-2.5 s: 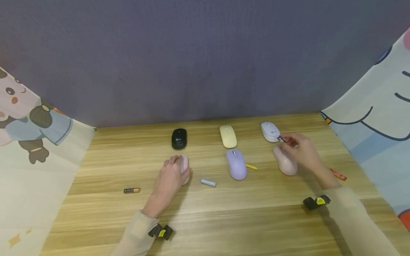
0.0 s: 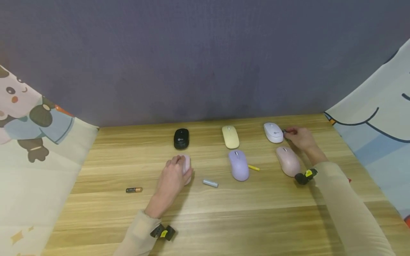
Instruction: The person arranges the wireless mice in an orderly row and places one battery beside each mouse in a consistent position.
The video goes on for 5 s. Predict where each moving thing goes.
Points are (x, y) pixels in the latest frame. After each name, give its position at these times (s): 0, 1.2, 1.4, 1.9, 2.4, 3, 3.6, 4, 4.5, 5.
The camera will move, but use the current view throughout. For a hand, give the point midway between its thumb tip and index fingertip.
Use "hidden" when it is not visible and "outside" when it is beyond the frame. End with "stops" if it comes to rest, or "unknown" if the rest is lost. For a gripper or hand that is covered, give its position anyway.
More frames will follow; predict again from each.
right hand: (289, 132) (295, 130) (295, 130) (296, 131) (295, 131) (281, 134) (263, 149) (255, 160) (253, 166) (252, 167)

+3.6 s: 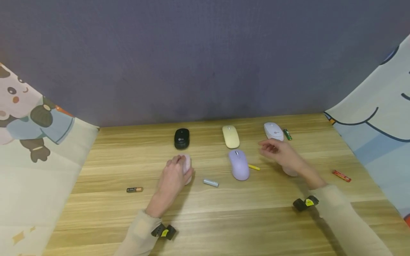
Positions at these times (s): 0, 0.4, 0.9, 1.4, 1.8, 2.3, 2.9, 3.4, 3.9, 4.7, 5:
yellow battery: (254, 167) (254, 167) (251, 166) (251, 164) (251, 162) (250, 150) (248, 142) (247, 140) stops
right hand: (263, 149) (256, 160) (254, 166) (253, 166) (253, 163) (253, 151) (250, 139) (249, 136) stops

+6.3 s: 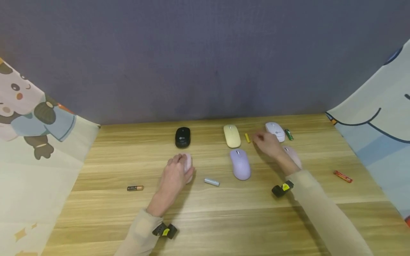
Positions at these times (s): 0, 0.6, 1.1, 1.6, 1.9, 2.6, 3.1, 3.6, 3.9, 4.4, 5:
pale blue battery: (212, 182) (212, 182) (212, 182) (212, 182) (212, 182) (212, 182) (215, 183) (213, 183) (211, 180) (208, 167) (202, 148)
left hand: (190, 163) (190, 163) (191, 163) (195, 166) (201, 171) (216, 181) (218, 184) (218, 184) (216, 181) (212, 167) (206, 148)
right hand: (256, 135) (264, 141) (273, 146) (277, 150) (279, 152) (280, 155) stops

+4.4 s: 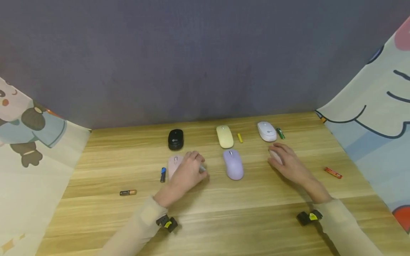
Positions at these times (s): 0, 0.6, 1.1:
pale blue battery: (202, 168) (195, 150) (196, 144)
left hand: (206, 168) (199, 149) (201, 145)

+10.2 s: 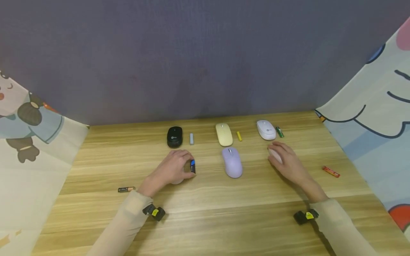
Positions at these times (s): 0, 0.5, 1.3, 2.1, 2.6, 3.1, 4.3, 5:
left hand: (196, 168) (195, 168) (194, 166) (170, 168) (147, 175) (130, 184) (129, 190) (129, 188)

